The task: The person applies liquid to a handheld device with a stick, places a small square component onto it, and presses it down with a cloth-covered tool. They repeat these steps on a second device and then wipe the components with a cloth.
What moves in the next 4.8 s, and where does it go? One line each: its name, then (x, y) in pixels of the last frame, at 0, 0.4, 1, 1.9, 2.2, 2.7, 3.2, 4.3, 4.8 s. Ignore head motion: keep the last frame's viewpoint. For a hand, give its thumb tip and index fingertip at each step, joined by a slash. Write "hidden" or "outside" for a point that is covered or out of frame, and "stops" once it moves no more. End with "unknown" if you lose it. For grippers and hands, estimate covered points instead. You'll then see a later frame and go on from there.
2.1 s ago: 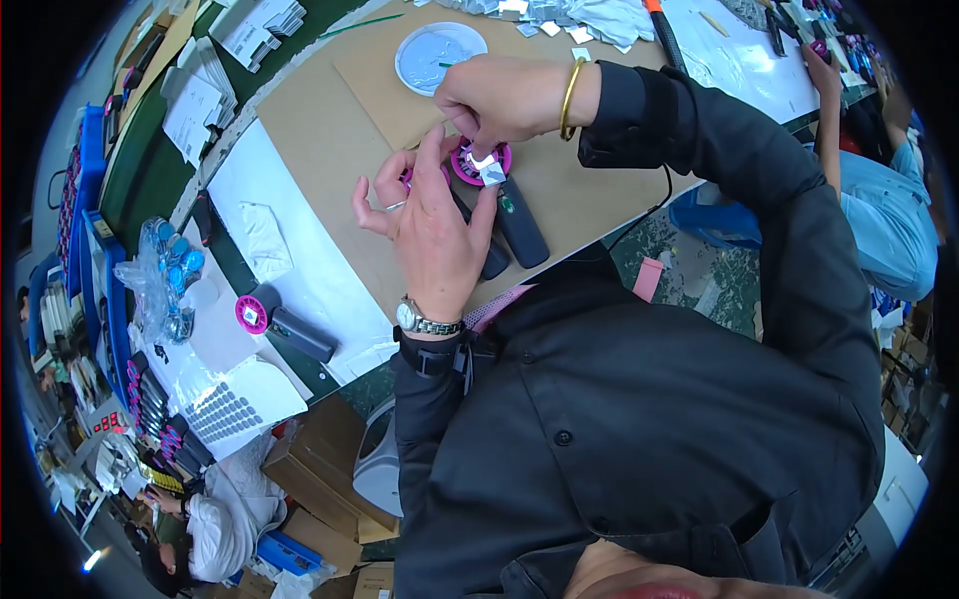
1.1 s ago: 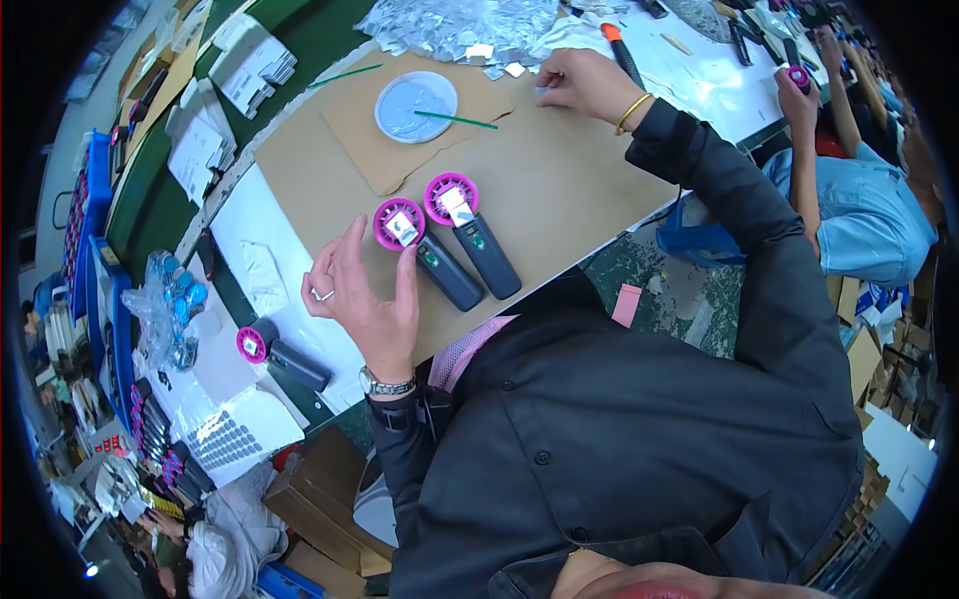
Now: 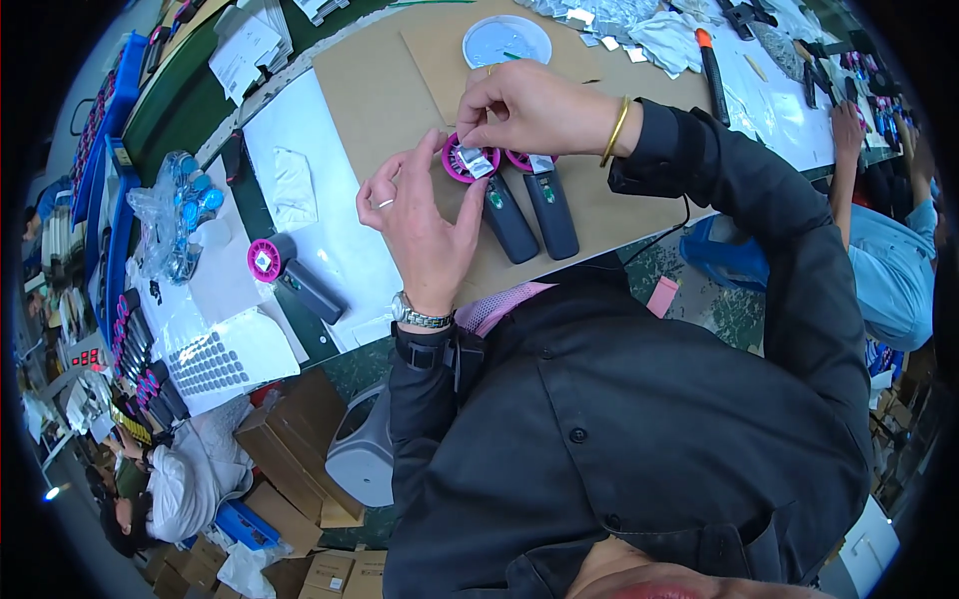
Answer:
black handheld fan with pink head: (545, 192) (545, 192) (545, 192) (545, 192) (545, 192) (545, 192) (545, 192) (507, 219) (503, 216)
black handheld fan with pink head: (493, 198) (495, 196) (495, 198) (496, 199) (497, 195) (485, 199) (474, 194) (399, 196) (399, 196)
cloth-wrapped hammer with black and orange handle: (706, 46) (706, 46) (706, 46) (706, 46) (706, 46) (706, 46) (717, 42) (658, 196) (631, 198)
small silver square plate: (469, 153) (470, 153) (472, 156) (471, 158) (469, 153) (466, 155) (472, 152) (417, 158) (417, 158)
left hand: (483, 185)/(438, 133) (484, 184)/(439, 132) (482, 187)/(443, 135) (484, 186)/(445, 134) (482, 183)/(439, 129) (496, 214)/(416, 162) (494, 219)/(405, 167) (503, 249)/(489, 188) (506, 240)/(491, 189)
right hand: (470, 144)/(471, 132) (470, 144)/(471, 138) (467, 139)/(473, 127) (468, 157)/(484, 139) (468, 152)/(484, 134) (689, 74)/(703, 71) (719, 60)/(719, 70) (689, 219)/(663, 178) (676, 217)/(639, 189)

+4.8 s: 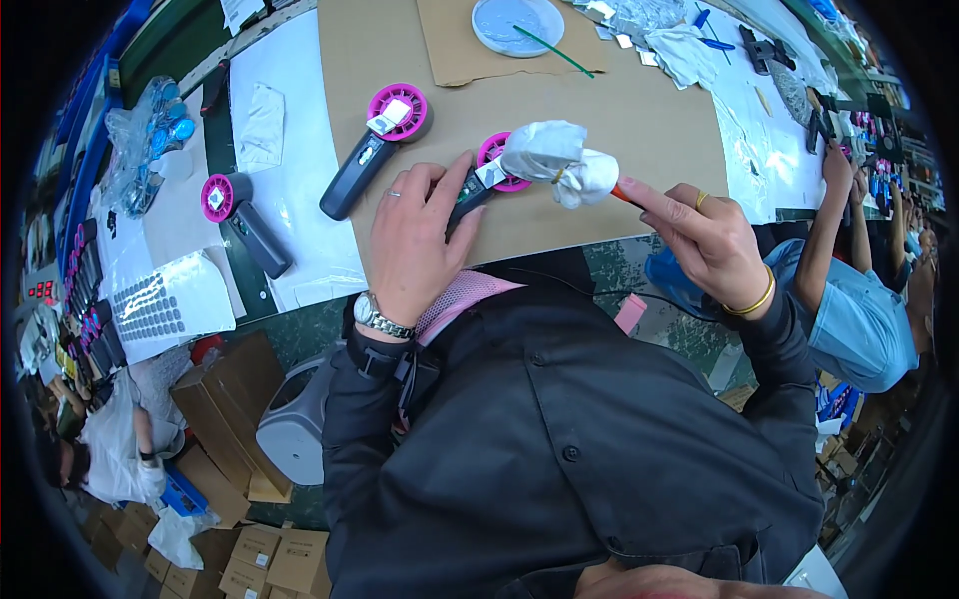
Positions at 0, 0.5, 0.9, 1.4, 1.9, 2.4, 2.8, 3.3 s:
black handheld fan with pink head: (369, 151) (369, 151) (369, 151) (369, 151) (380, 154) (389, 155) stops
cloth-wrapped hammer with black and orange handle: (617, 189) (634, 176) (619, 189) (651, 173) (529, 104) (499, 104) (501, 109) (553, 94)
left hand: (473, 215)/(468, 158) (471, 215)/(471, 158) (471, 215)/(472, 158) (469, 216)/(466, 158) (393, 162)/(360, 129) (402, 168)/(375, 135) stops
right hand: (660, 220)/(628, 181) (674, 213)/(639, 172) (674, 217)/(638, 179) (679, 206)/(660, 157) (584, 144)/(540, 97) (565, 139)/(513, 99) (575, 137)/(521, 99) (589, 130)/(544, 77)

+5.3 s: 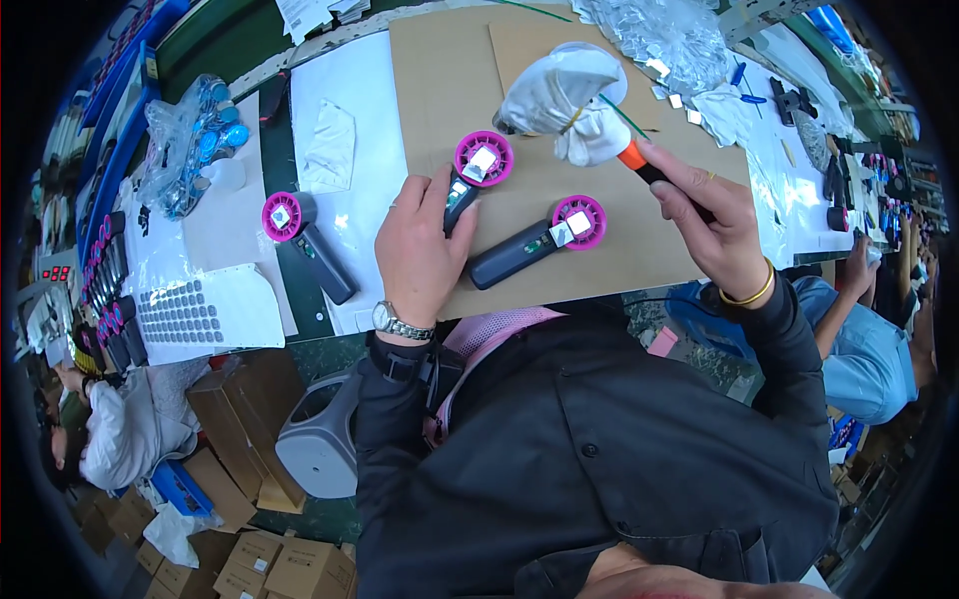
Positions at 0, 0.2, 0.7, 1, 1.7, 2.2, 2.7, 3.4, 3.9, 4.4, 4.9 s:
black handheld fan with pink head: (535, 244) (535, 244) (530, 232) (520, 240) (495, 255) (497, 254) (499, 257) (500, 256) (502, 259) (503, 239) (539, 264)
black handheld fan with pink head: (460, 193) (444, 180) stops
cloth-wrapped hammer with black and orange handle: (631, 154) (653, 178) (686, 244) (676, 238) (632, 248) (636, 249) (656, 246) (650, 251) (663, 254) (661, 247) (715, 222)
left hand: (472, 207)/(449, 168) (466, 198)/(433, 160) (541, 253)/(519, 216) (523, 253)/(508, 216) (503, 272)/(485, 233) (502, 271)/(486, 232) (503, 271)/(490, 232) (504, 271)/(490, 233) (504, 274)/(491, 232) (515, 255)/(488, 217) (479, 218)/(469, 206)
right hand: (658, 192)/(642, 143) (678, 214)/(660, 168) (707, 268)/(699, 230) (699, 266)/(688, 228) (668, 273)/(642, 245) (676, 273)/(650, 247) (683, 272)/(658, 243) (681, 273)/(659, 242) (682, 278)/(671, 237) (685, 273)/(660, 233) (719, 257)/(708, 212)

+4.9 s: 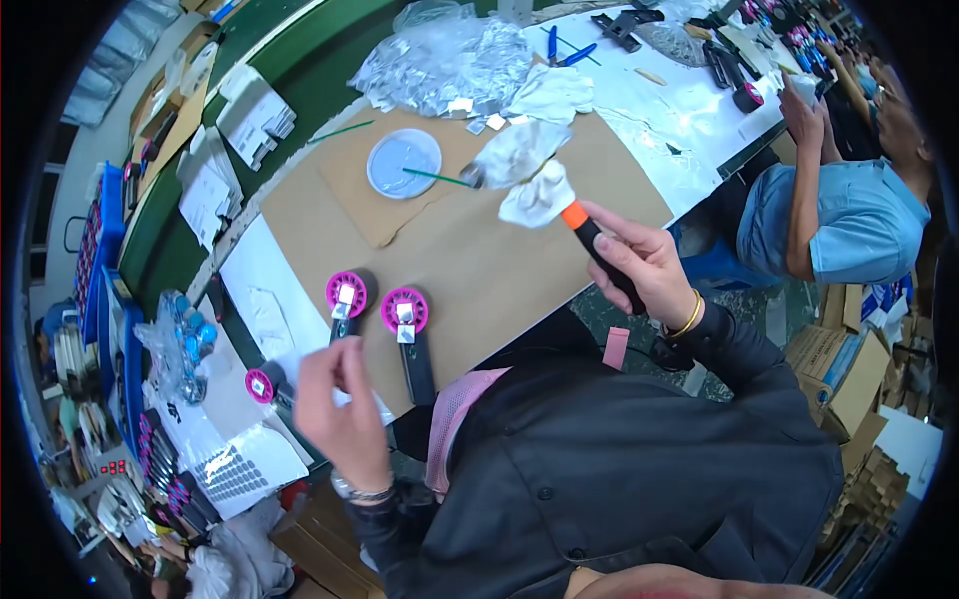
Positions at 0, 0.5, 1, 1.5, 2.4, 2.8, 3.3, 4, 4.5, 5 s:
black handheld fan with pink head: (411, 344) (411, 344) (411, 344) (411, 344) (411, 344) (411, 344) (411, 344) (411, 344) (414, 344) (377, 408)
cloth-wrapped hammer with black and orange handle: (574, 216) (635, 174) (644, 174) (642, 169) (572, 91) (574, 100) (559, 113) stops
white wiping cloth: (551, 93) (551, 93) (548, 99) (631, 96) (330, 102) (399, 180) (507, 227) (567, 120) (569, 156) (492, 316)
left hand: (355, 347)/(344, 344) (489, 96)/(474, 98) (525, 91)/(502, 81) (607, 95)/(611, 82) (307, 97)/(327, 91) (363, 169)/(378, 148) (449, 299)/(446, 265) (411, 354)/(366, 332) (454, 346)/(368, 316) (405, 405)/(321, 380)
right hand: (596, 246)/(567, 209) (654, 196)/(636, 168) (659, 197)/(644, 170) (661, 198)/(640, 164) (581, 100)/(568, 86) (551, 107)/(534, 93) (501, 226)/(479, 217) (559, 112)/(555, 98) (551, 139)/(555, 145) (461, 319)/(465, 322)

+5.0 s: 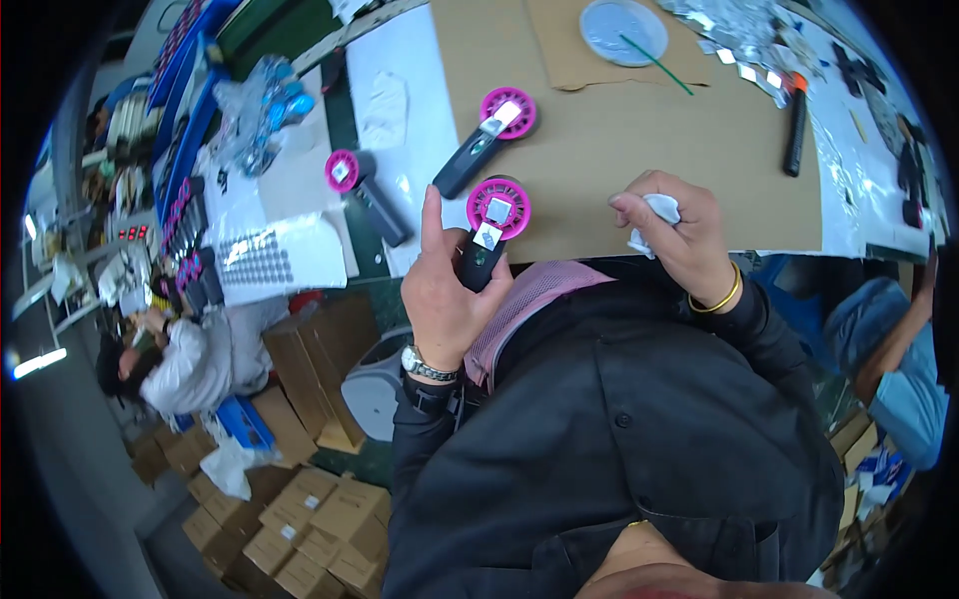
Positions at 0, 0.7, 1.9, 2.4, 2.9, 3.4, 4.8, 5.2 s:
black handheld fan with pink head: (484, 246) (490, 268) (568, 202) (567, 201) (571, 196) (572, 194) (578, 184) (587, 199)
cloth-wrapped hammer with black and orange handle: (799, 90) (799, 90) (835, 124) (707, 235) (697, 238) (696, 242) (821, 93) (803, 81)
white wiping cloth: (655, 219) (635, 210) (719, 119) stops
left hand: (497, 259)/(423, 188) (500, 277)/(450, 206) (548, 203)/(591, 138) (550, 198)/(592, 129) (554, 197)/(597, 126) (556, 196)/(597, 125) (579, 211)/(539, 129) (609, 226)/(519, 127)
right hand: (621, 202)/(619, 208) (601, 197)/(604, 195) (821, 159)/(814, 128) (755, 256)/(722, 215) (755, 261)/(718, 219) (758, 263)/(719, 225) (826, 107)/(820, 95) (796, 112)/(799, 99)

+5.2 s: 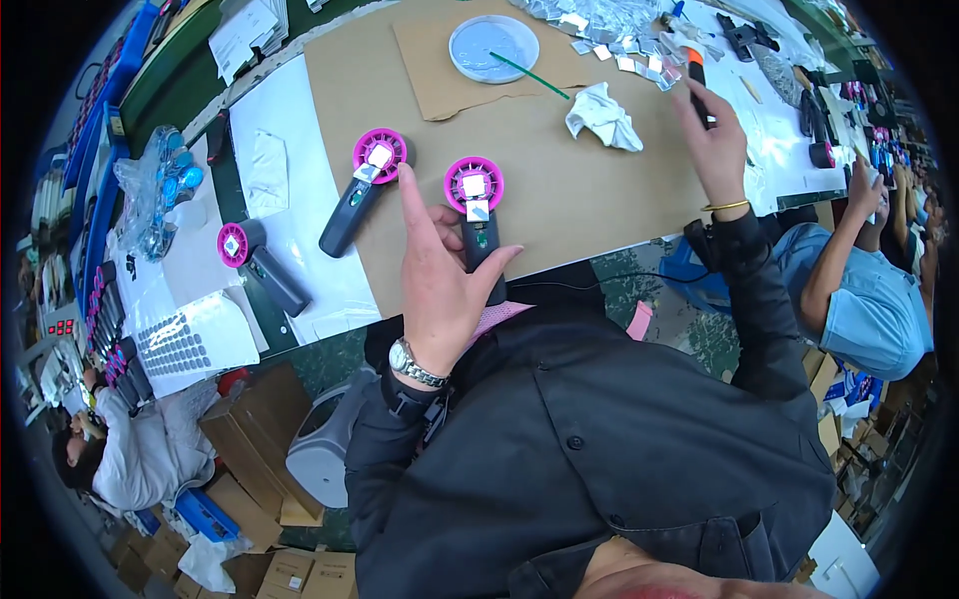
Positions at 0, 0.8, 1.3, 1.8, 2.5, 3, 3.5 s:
black handheld fan with pink head: (479, 228) (490, 227) (487, 228) (490, 231) (493, 231) (491, 242) (494, 258)
black handheld fan with pink head: (360, 192) (360, 192) (360, 192) (360, 192) (360, 192) (366, 188) (401, 219)
cloth-wrapped hammer with black and orange handle: (695, 63) (679, 73) stops
small silver square plate: (381, 156) (381, 156) (381, 156) (381, 156) (381, 156) (388, 152) (382, 176)
left hand: (508, 250)/(402, 166) (455, 230)/(408, 154) (469, 221)/(430, 144) (469, 217)/(423, 138) (470, 213)/(422, 143) (375, 207)/(306, 150) (391, 216)/(316, 165)
right hand: (690, 96)/(693, 82) (505, 228)/(509, 207) (503, 200)/(480, 179) (496, 194)/(477, 171) (495, 206)/(477, 185) (462, 194)/(455, 171) (414, 196)/(399, 172)

